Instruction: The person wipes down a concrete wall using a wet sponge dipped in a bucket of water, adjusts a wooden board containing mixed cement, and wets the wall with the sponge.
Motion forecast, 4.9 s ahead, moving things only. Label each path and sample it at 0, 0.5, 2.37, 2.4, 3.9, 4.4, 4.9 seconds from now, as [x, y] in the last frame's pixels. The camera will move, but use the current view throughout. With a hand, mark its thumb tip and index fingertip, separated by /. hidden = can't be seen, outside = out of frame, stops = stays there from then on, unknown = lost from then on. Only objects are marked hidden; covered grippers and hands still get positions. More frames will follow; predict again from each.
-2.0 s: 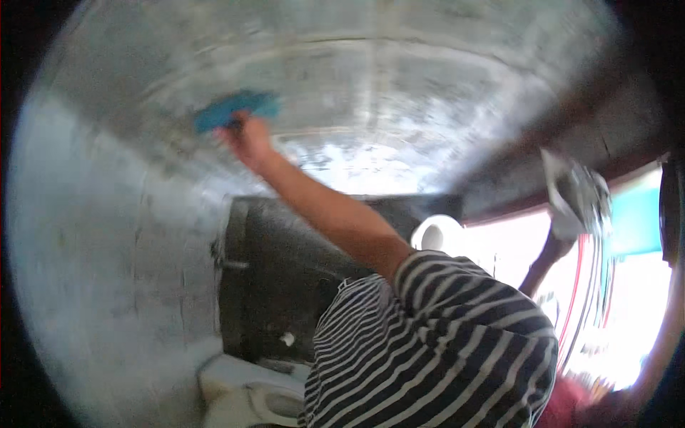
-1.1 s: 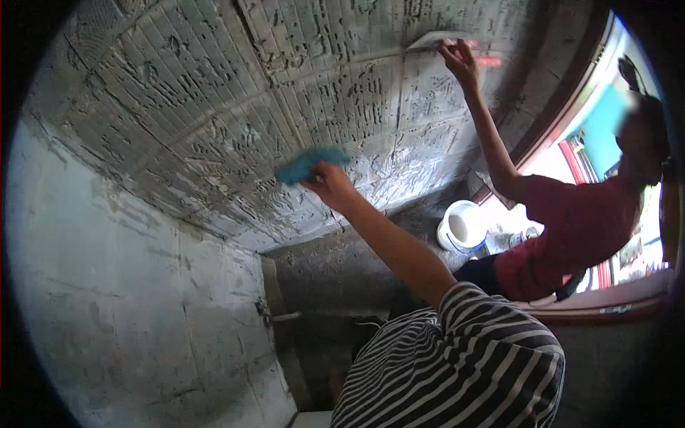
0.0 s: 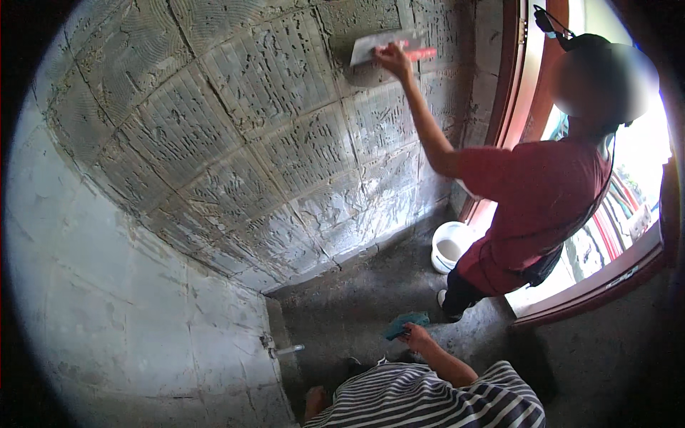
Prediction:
teal sponge: [406, 324] [399, 325] [393, 334] stops
right hand: [406, 325]/[402, 326] [399, 325]/[396, 327] [391, 346]/[393, 337] stops

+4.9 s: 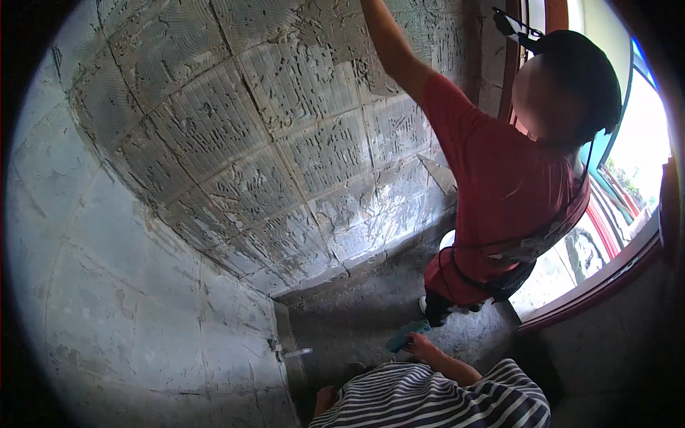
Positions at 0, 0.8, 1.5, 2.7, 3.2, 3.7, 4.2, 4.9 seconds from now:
teal sponge: [407, 335] [412, 335] [407, 343] [468, 377] [528, 343] [559, 286] [585, 246] [599, 245]
left hand: [339, 392]/[336, 390] [338, 387]/[337, 388] [333, 390]/[334, 391] [335, 363]/[336, 363] [412, 368]/[411, 371] [563, 231]/[550, 224] [502, 269]/[499, 272] [537, 215]/[534, 219]
right hand: [403, 349]/[405, 339] [408, 344]/[409, 337] [404, 353]/[405, 345] [471, 378]/[468, 377] [532, 345]/[527, 345] [565, 287]/[560, 289] [590, 246]/[587, 251] [601, 244]/[598, 248]

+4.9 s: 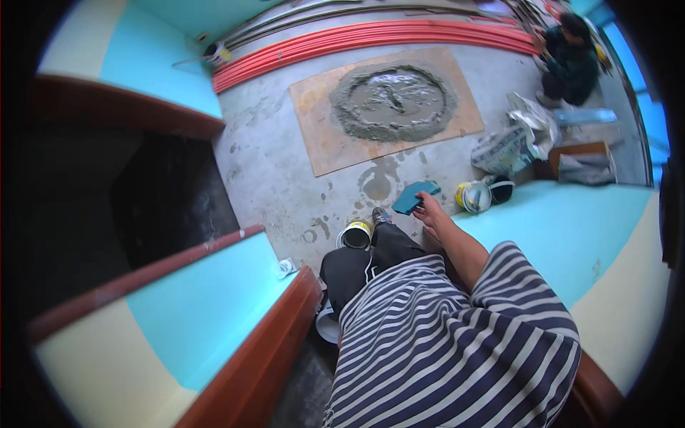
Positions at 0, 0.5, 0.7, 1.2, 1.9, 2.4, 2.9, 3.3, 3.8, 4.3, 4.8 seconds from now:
teal sponge: [414, 196] [397, 181] [405, 209] [399, 223] [376, 213] [311, 211] [264, 253] [276, 265] [256, 254] [236, 242] [235, 248]
left hand: [340, 324]/[342, 321] [262, 262]/[265, 261] [217, 198]/[220, 200] [241, 169]/[243, 170] [244, 116]/[246, 119] [218, 111]/[221, 115] [235, 100]/[239, 102] [217, 141]/[219, 142] [252, 101]/[256, 104] [251, 92]/[254, 97] [276, 90]/[279, 94]
right hand: [417, 194]/[416, 196] [402, 182]/[400, 185] [411, 214]/[409, 215] [406, 228]/[403, 227] [383, 218]/[380, 218] [307, 218]/[310, 219] [265, 261]/[265, 259] [276, 273]/[276, 268] [256, 260]/[261, 258] [231, 248]/[234, 244] [232, 253]/[235, 251]

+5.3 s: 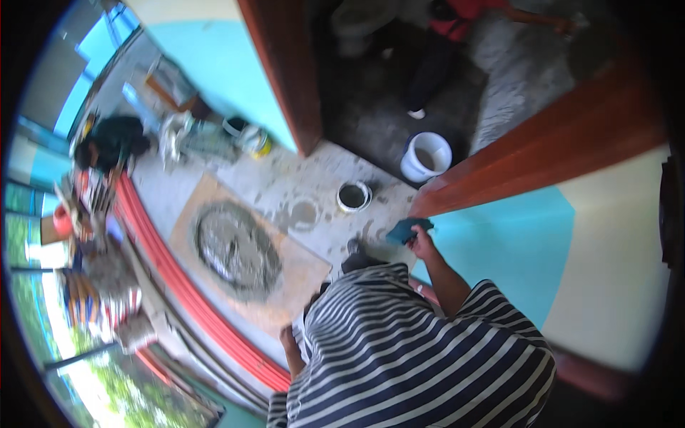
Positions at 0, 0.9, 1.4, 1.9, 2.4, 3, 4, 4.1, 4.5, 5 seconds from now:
teal sponge: [408, 230] [305, 275] [291, 323] [292, 330] [290, 327] [289, 355] [318, 258] [332, 250] [421, 165] hidden
small yellow-labelled bucket: [353, 197] [353, 197] [353, 197] [353, 197] [357, 194] [414, 234] [393, 242] stops
left hand: [291, 327]/[292, 325] [299, 291]/[301, 286] [287, 330]/[287, 329] [288, 336]/[287, 337] [290, 335]/[289, 334] [291, 360]/[289, 359] [307, 256]/[310, 253] [313, 250]/[317, 247] [283, 275]/[285, 273] [269, 331]/[268, 334]
right hand: [413, 226]/[411, 229] [308, 275]/[308, 274] [348, 270]/[348, 273] [362, 218]/[362, 224] [367, 199]/[368, 202] [436, 245]/[442, 245] [323, 258]/[318, 254] [333, 248]/[331, 245] [430, 174]/[427, 172] [338, 234]/[336, 236]

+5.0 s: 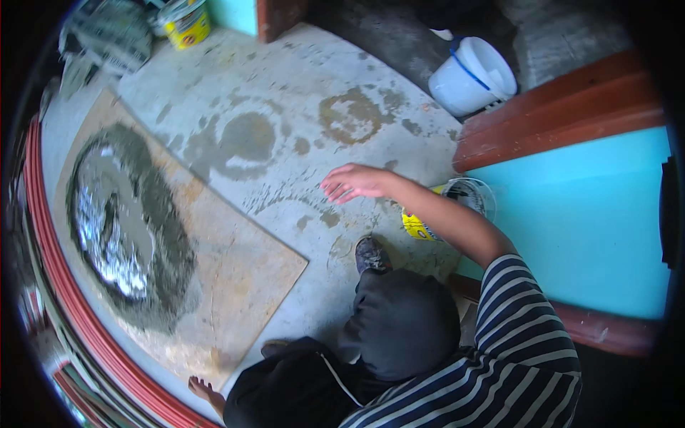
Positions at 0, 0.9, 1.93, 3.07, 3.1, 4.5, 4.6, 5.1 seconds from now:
left hand: [188, 377]/[189, 376] [205, 375]/[203, 378] [204, 379]/[205, 385] [221, 403]/[239, 409] [223, 403]/[241, 409] [202, 377]/[212, 367] [191, 369]/[202, 360] [177, 358]/[188, 349]
right hand: [335, 176]/[328, 183] [297, 246]/[298, 238] [297, 247]/[295, 249] [297, 194]/[300, 192] [300, 188]/[303, 187] [264, 282]/[263, 270] [259, 281]/[259, 269] [270, 268]/[269, 256]

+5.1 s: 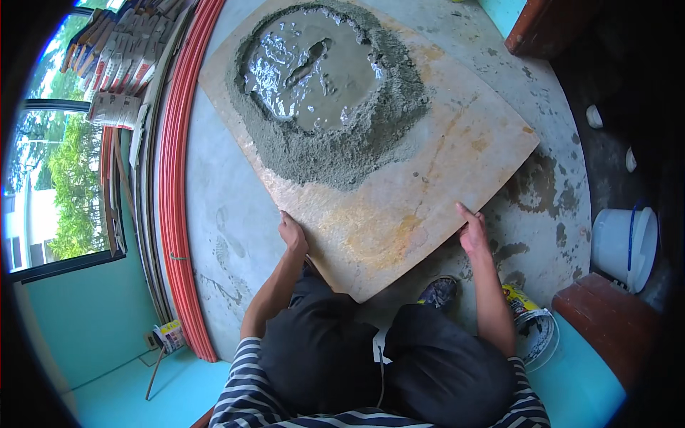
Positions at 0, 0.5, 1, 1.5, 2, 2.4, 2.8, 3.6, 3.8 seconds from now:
small yellow-labelled bucket: [528, 326] [528, 326] [528, 326] [464, 376] hidden hidden hidden hidden hidden
wooden board with mixed cement: [351, 131] [351, 131] [351, 131] [351, 131] [364, 134] [365, 128] [346, 127] [342, 137] [338, 136]
left hand: [282, 210]/[293, 215] [286, 218]/[297, 225] [290, 213]/[305, 221] [300, 210]/[313, 218] [302, 220]/[315, 228] [310, 225]/[325, 235] [300, 220]/[314, 229] [293, 219]/[306, 225] [295, 219]/[309, 225]
right hand: [461, 205]/[461, 199] [470, 190]/[466, 187] [463, 348]/[439, 356] [437, 411]/[423, 412] outside outside [436, 291]/[433, 301] [427, 250]/[423, 246] [428, 250]/[424, 246]

